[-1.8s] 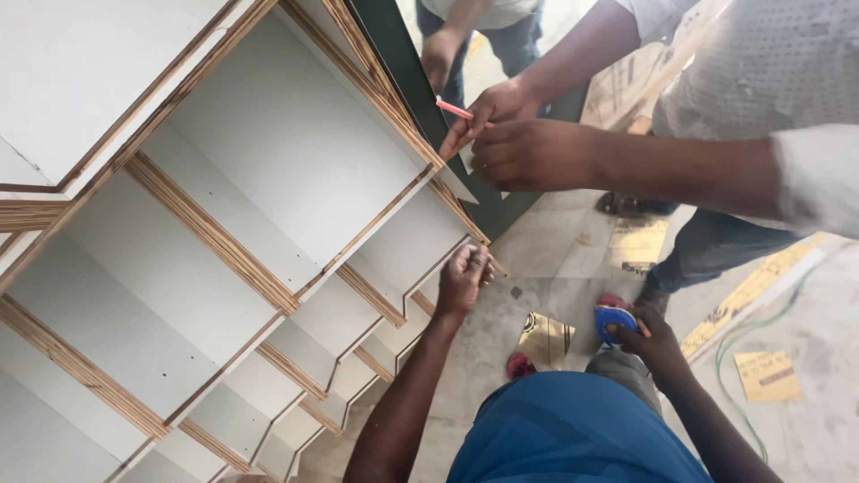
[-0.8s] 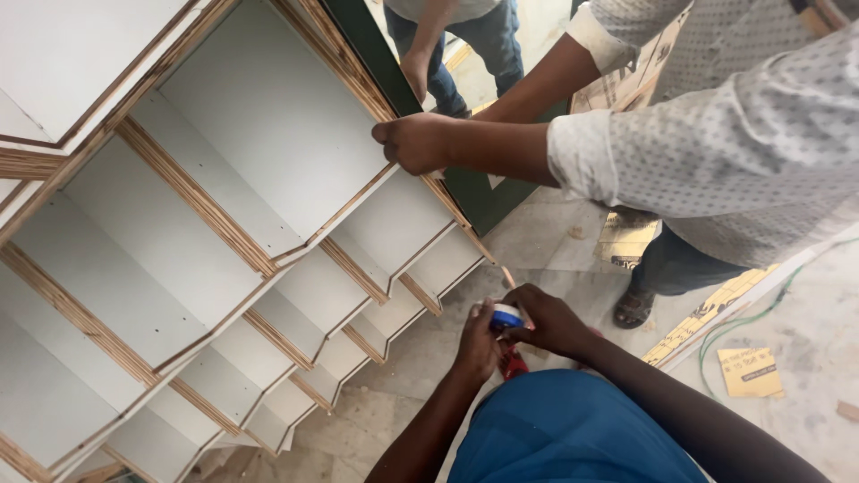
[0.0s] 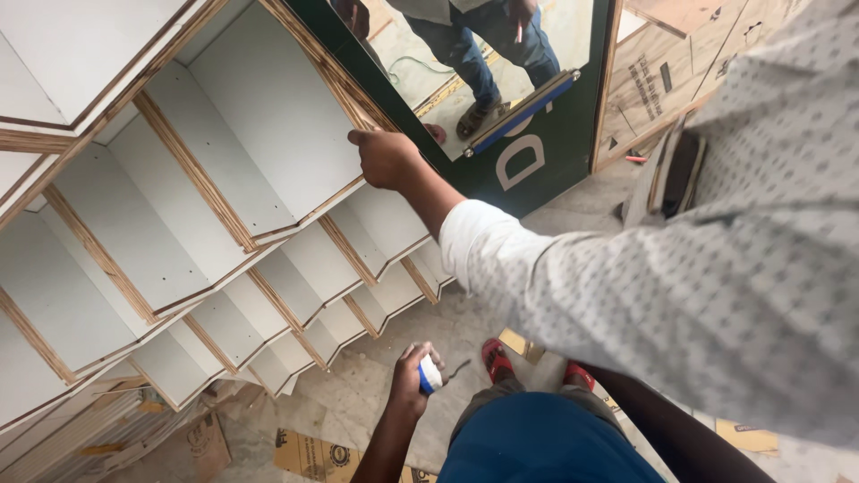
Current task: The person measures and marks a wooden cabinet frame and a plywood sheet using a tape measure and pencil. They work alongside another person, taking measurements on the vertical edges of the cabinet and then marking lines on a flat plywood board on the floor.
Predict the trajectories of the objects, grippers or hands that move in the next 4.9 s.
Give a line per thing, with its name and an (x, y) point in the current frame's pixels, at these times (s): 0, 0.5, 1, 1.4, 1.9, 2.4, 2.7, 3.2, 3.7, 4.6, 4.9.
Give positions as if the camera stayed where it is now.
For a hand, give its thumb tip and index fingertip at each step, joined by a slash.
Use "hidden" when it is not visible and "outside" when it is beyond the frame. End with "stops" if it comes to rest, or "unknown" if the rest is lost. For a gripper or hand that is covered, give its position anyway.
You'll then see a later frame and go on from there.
blue and white tape measure: (428, 376) (429, 401) (433, 400) (432, 407) (439, 395) (390, 322) (350, 313) (327, 319) (378, 345) (398, 395) (391, 407)
wooden pencil with pink cap: hidden hidden hidden hidden hidden (471, 256) (436, 263) (451, 276) (460, 279) hidden hidden
left hand: (425, 346)/(428, 350) (429, 372)/(429, 375) (434, 371)/(433, 373) (432, 377)/(434, 379) (434, 368)/(438, 366) (380, 299)/(383, 298) (342, 291)/(343, 287) (324, 296)/(328, 295) (386, 331)/(385, 324) (406, 384)/(402, 380) (406, 407)/(400, 402)
right hand: (387, 189)/(397, 186) (372, 166)/(385, 169) (367, 172)/(380, 174) (369, 172)/(382, 174) (365, 163)/(374, 165) (387, 197)/(388, 192) (422, 274)/(422, 269) (442, 283)/(452, 285) (391, 161)/(395, 162) (381, 170)/(390, 169) (393, 197)/(400, 192)

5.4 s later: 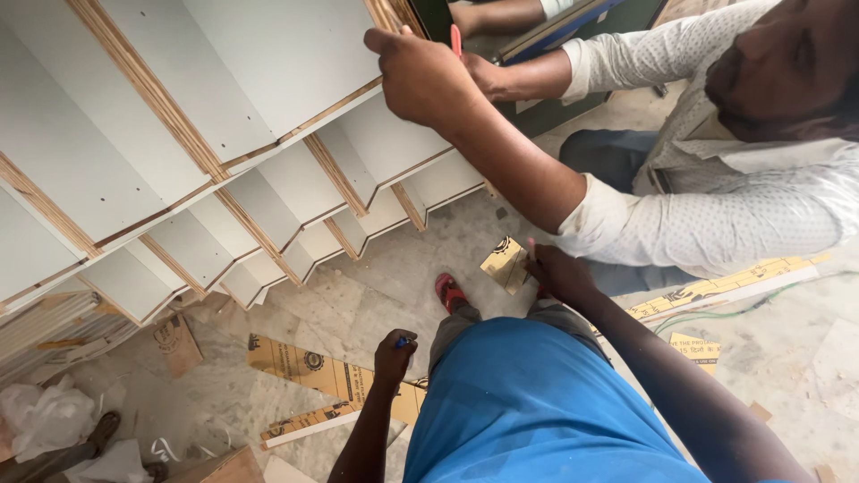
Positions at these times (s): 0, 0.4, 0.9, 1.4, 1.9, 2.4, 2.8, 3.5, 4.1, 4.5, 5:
blue and white tape measure: (401, 343) (413, 355) (422, 353) (426, 349) (440, 331) (482, 268) (456, 254) (462, 254) (500, 196) (508, 172) (477, 158)
wooden pencil with pink cap: (532, 250) (516, 261) (533, 258) (537, 252) (542, 244) (497, 242) (486, 229) (473, 95) (452, 84) (447, 81) (467, 101)
left hand: (415, 344)/(415, 338) (425, 352)/(424, 348) (433, 349)/(433, 346) (435, 344)/(436, 339) (448, 312)/(451, 304) (498, 264)/(480, 245) (480, 259)/(455, 221) (449, 223)/(446, 231) (475, 176)/(469, 179) (485, 158)/(487, 163) (452, 144)/(461, 145)
right hand: (526, 264)/(533, 273) (515, 268)/(520, 262) (531, 264)/(540, 264) (535, 263)/(540, 255) (533, 254)/(538, 252) (501, 257)/(490, 246) (475, 262)/(477, 253) (458, 111)/(457, 115) (435, 103)/(445, 99) (445, 96)/(440, 94) (463, 107)/(467, 113)

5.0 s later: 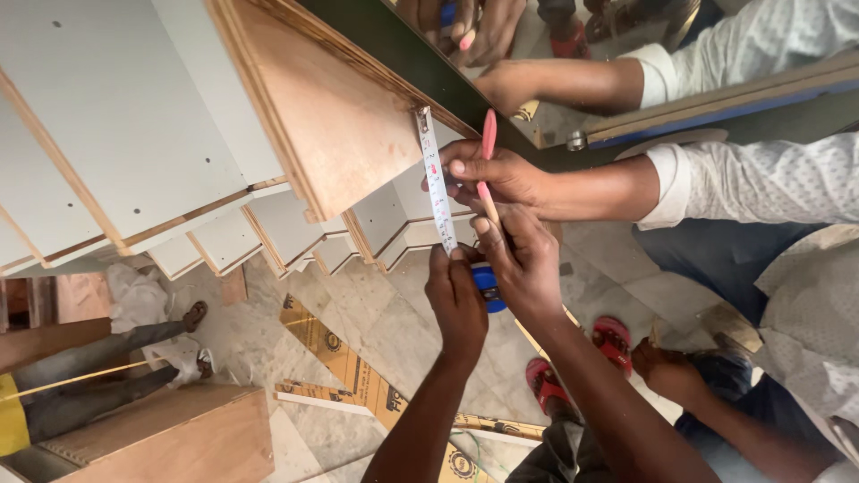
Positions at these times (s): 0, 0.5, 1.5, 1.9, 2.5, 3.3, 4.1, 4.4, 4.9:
blue and white tape measure: (487, 286) hidden hidden hidden hidden hidden (456, 369) (388, 439) (368, 449)
wooden pencil with pink cap: (490, 208) (456, 216) (450, 217) (449, 212) (446, 212) (447, 211) (522, 205) (478, 154) (471, 210)
left hand: (457, 255)/(471, 258) (469, 254)/(472, 234) (480, 269)/(458, 238) (463, 264)/(460, 236) (471, 270)/(452, 239) (469, 267)/(447, 238) (433, 327)/(444, 292) (372, 394)/(387, 363) (349, 409)/(372, 392)
right hand: (478, 219)/(487, 224) (458, 236)/(455, 195) (459, 240)/(453, 199) (465, 241)/(455, 195) (468, 246)/(452, 195) (464, 236)/(447, 191) (519, 195)/(485, 180) (473, 126)/(449, 135) (465, 189)/(447, 195)

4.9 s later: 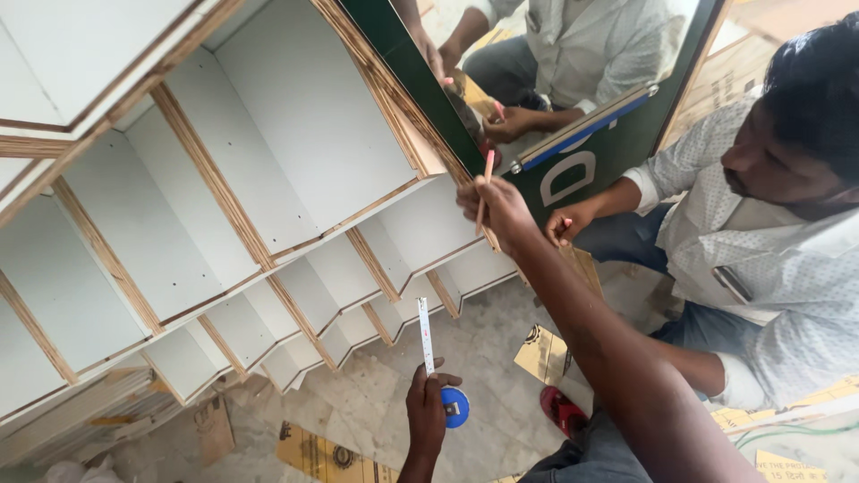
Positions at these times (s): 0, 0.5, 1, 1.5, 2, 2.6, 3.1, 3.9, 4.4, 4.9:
blue and white tape measure: (454, 407) (453, 428) (443, 452) (450, 443) (464, 454) (489, 476) (502, 463) (516, 376) (512, 312) (523, 294)
wooden pencil with pink cap: (485, 192) (494, 226) (476, 189) (488, 334) (477, 354) (470, 401) (479, 312) (524, 264) (570, 273) (568, 275)
left hand: (431, 377)/(443, 363) (435, 396)/(445, 381) (425, 417)/(435, 404) (435, 409)/(448, 399) (450, 420)/(463, 408) (475, 427)/(476, 406) (487, 418)/(492, 404) (482, 338)/(492, 335) (475, 281)/(480, 273) (484, 267)/(484, 254)
right hand: (480, 179)/(468, 190) (490, 212)/(477, 222) (471, 188)/(459, 201) (488, 345)/(486, 351) (471, 368)/(474, 359) (474, 428)/(468, 414) (477, 341)/(481, 338) (517, 286)/(510, 281) (568, 292)/(559, 288) (568, 292)/(556, 291)

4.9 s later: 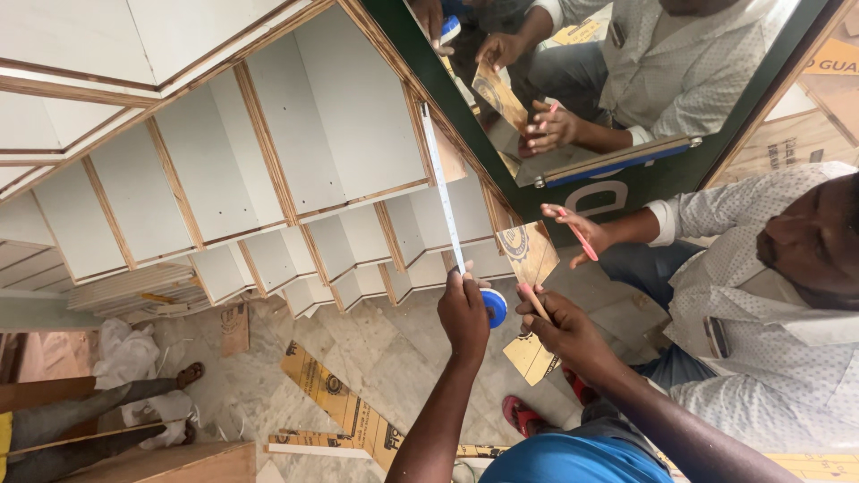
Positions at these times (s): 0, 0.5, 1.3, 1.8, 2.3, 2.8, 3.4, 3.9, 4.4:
blue and white tape measure: (493, 307) (491, 303) (490, 301) (491, 307) (465, 320) (474, 321) stops
wooden pencil with pink cap: (534, 303) (533, 302) (527, 303) (527, 302) (521, 304) (519, 307) stops
left hand: (466, 276)/(471, 264) (466, 271)/(470, 258) (465, 271)/(470, 259) (467, 276)/(473, 276) (438, 293)/(442, 275) (447, 289)/(450, 273) stops
right hand: (528, 318)/(521, 313) (525, 317)/(519, 310) (516, 318)/(510, 313) (518, 319)/(512, 316) (514, 319)/(506, 314) (512, 321)/(504, 317) stops

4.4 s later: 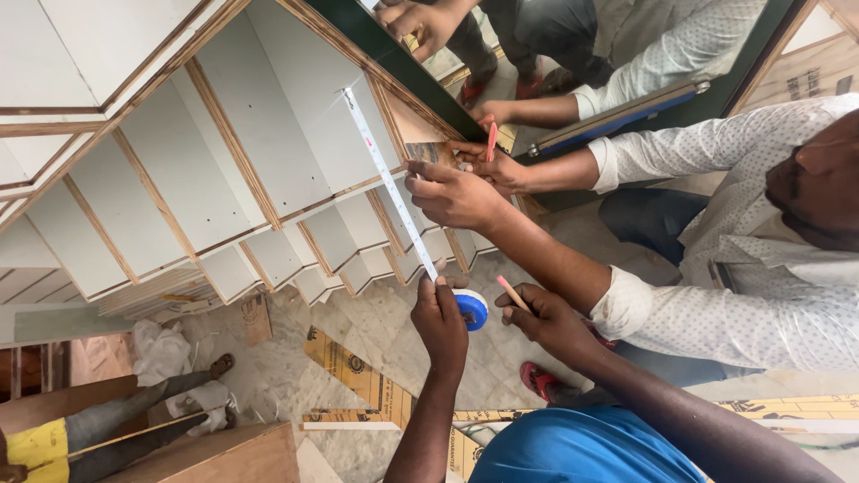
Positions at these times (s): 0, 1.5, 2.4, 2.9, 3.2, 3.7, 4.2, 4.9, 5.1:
blue and white tape measure: (471, 310) (470, 311) (470, 309) (466, 309) (465, 313) (467, 311) (465, 311) (458, 317) (458, 343)
wooden pencil with pink cap: (514, 297) (513, 297) (515, 296) (526, 214) (515, 242) (498, 283) (502, 286) (496, 336) (498, 342)
left hand: (440, 281)/(442, 260) (441, 282)/(444, 264) (441, 281)/(444, 263) (437, 278)/(444, 264) (437, 281)/(443, 267) (440, 278)/(446, 263) (438, 278)/(447, 262) (428, 292)/(437, 277) (433, 317)/(445, 308)
right hand: (507, 313)/(500, 308) (505, 315)/(498, 310) (507, 313)/(501, 307) (514, 236)/(512, 236) (505, 261)/(501, 260) (492, 301)/(485, 293) (495, 306)/(489, 297) (492, 353)/(487, 348) (494, 359)/(488, 353)

